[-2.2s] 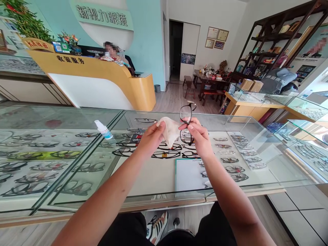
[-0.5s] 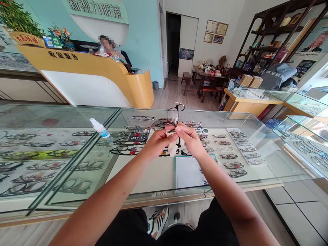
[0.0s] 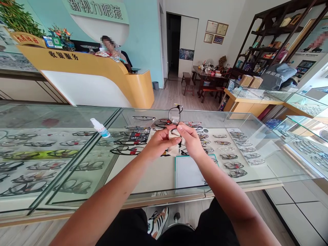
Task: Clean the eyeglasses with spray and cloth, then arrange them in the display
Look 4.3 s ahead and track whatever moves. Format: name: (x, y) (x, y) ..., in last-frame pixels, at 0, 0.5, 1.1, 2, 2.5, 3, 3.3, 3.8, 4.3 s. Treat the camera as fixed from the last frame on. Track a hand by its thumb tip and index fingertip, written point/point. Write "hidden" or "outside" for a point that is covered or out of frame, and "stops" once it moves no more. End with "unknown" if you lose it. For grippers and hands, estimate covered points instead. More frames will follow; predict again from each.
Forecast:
black oval-framed eyeglasses: (175, 124) (177, 123) (178, 124) (179, 123) (179, 125) (179, 125) (177, 126) (196, 116) (207, 112)
beige cleaning cloth: (174, 141) (175, 139) (173, 140) (176, 138) (176, 143) (175, 143) (174, 145) (180, 137) (179, 154)
left hand: (184, 144)/(179, 135) (184, 147)/(181, 137) (177, 130)/(175, 135) (183, 140)/(182, 134) (173, 129)/(175, 135) (182, 137)/(177, 138) (173, 128)/(172, 139) (174, 130)/(179, 133) (184, 141)/(184, 146)
right hand: (177, 126)/(168, 132) (180, 124)/(171, 129) (177, 126)/(166, 130) (181, 123)/(174, 128) (178, 125)/(170, 129) (178, 125)/(169, 129) (176, 127)/(167, 133) (198, 115)/(190, 117) (211, 111)/(202, 114)

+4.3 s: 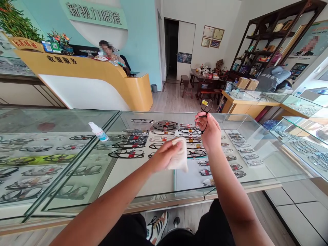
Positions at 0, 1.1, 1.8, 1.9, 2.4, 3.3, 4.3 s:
black oval-framed eyeglasses: (204, 114) (180, 126) (184, 121) (184, 101) (166, 77) (179, 78) (184, 82)
beige cleaning cloth: (178, 156) (193, 182) stops
left hand: (182, 143)/(183, 149) (173, 138)/(164, 128) (179, 124)/(173, 104) (178, 110)/(163, 81) (160, 92)/(129, 53) (164, 91)/(148, 68) (168, 94)/(155, 69)
right hand: (208, 113)/(200, 116) (186, 129)/(185, 140) (190, 125)/(188, 131) (194, 114)/(193, 103) (188, 96)/(199, 73) (196, 91)/(205, 76) (194, 94)/(206, 81)

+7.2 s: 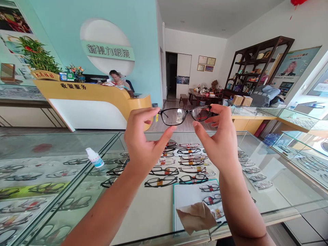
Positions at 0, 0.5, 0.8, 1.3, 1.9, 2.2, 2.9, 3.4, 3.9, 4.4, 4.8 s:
black oval-framed eyeglasses: (187, 114) (187, 114) (181, 110) (174, 109) (176, 112) (179, 114) (172, 109) (179, 113) (173, 110) (171, 112) (175, 115)
left hand: (175, 128)/(161, 110) (174, 127)/(163, 109) (168, 122)/(153, 101) (165, 120)/(150, 98) (170, 123)/(149, 102) (174, 127)/(152, 108) (166, 119)/(148, 102) (172, 124)/(153, 107) (168, 122)/(148, 101) (169, 120)/(148, 104) (171, 125)/(148, 106)
right hand: (195, 123)/(207, 108) (193, 124)/(206, 112) (193, 124)/(205, 110) (192, 126)/(200, 110) (191, 125)/(200, 109) (191, 123)/(199, 109) (193, 123)/(196, 109) (196, 116)/(198, 110) (196, 118)/(196, 111) (198, 116)/(196, 112) (197, 112)/(194, 114)

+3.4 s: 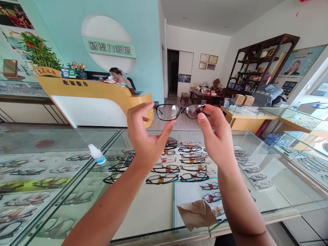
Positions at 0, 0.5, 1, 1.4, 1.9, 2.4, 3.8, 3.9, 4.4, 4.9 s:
black oval-framed eyeglasses: (181, 111) (176, 108) (174, 110) (177, 113) (171, 111) (174, 113) (182, 126) (182, 126) (183, 120) (173, 118)
left hand: (175, 121)/(156, 104) (171, 119)/(150, 98) (171, 118)/(150, 102) (174, 123)/(151, 103) (170, 118)/(150, 99) (172, 119)/(155, 102) (179, 130)/(171, 107) (179, 130)/(171, 107) (178, 127)/(179, 127) (175, 122)/(171, 124)
right hand: (198, 114)/(201, 109) (198, 116)/(199, 109) (201, 114)/(199, 110) (199, 110)/(196, 112) (197, 112)/(197, 113) (200, 114)/(196, 113) (183, 127)/(181, 131) (182, 128)/(180, 131) (184, 122)/(183, 124) (176, 129)/(170, 125)

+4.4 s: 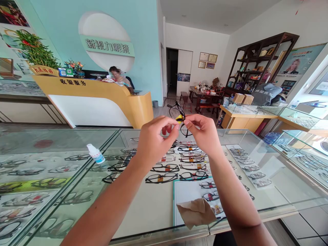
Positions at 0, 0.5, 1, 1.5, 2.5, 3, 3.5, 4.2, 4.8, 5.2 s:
black oval-framed eyeglasses: (181, 119) (171, 116) (154, 137) (141, 142) (140, 146) stops
dark-framed eyeglasses with white and yellow tag: hidden hidden (148, 141) hidden hidden (144, 129) (177, 107) (175, 113) (169, 115) (169, 117)
left hand: (176, 126)/(178, 126) (173, 121)/(170, 123) (152, 134)/(151, 134) (142, 146)/(138, 144) (143, 144)/(146, 143) (142, 134)/(146, 132) (168, 130)/(181, 115) (174, 127)/(168, 125) (168, 121)/(165, 124) (168, 120)/(164, 125)
right hand: (182, 121)/(182, 123) (175, 128)/(169, 124) (191, 129)/(189, 129) (182, 132)/(179, 136) (183, 133)/(176, 136) (185, 131)/(179, 132) (181, 126)/(182, 127) (179, 126)/(181, 132) (195, 116)/(194, 119) (193, 120)/(189, 119)

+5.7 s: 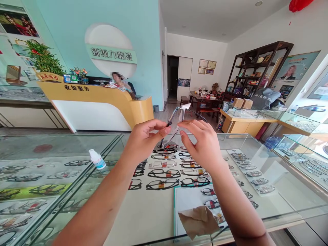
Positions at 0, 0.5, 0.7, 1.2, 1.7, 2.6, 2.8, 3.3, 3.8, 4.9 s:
dark-framed eyeglasses with white and yellow tag: (173, 124) (149, 111) (163, 117) (170, 123) (175, 124) (189, 121) (181, 125) (170, 129) (178, 123) (182, 122)
small white spray bottle with blue label: (97, 160) (97, 160) (97, 160) (97, 160) (94, 161) (157, 131) (149, 130) (156, 129) (161, 131) hidden
left hand: (172, 128)/(168, 129) (152, 113)/(151, 118) (166, 122)/(163, 123) (175, 133)/(170, 131) (105, 154)/(87, 150) (143, 102)/(156, 139) (137, 103)/(149, 139) (157, 112)/(158, 136) (160, 115)/(164, 140) unknown
right hand: (183, 132)/(176, 127) (184, 136)/(182, 135) (177, 137)/(176, 132) (170, 141)/(165, 130) (174, 140)/(168, 133) (187, 131)/(182, 129) (180, 134)/(174, 133) (170, 139)/(162, 143) (178, 129)/(170, 129) (182, 127)/(176, 125)

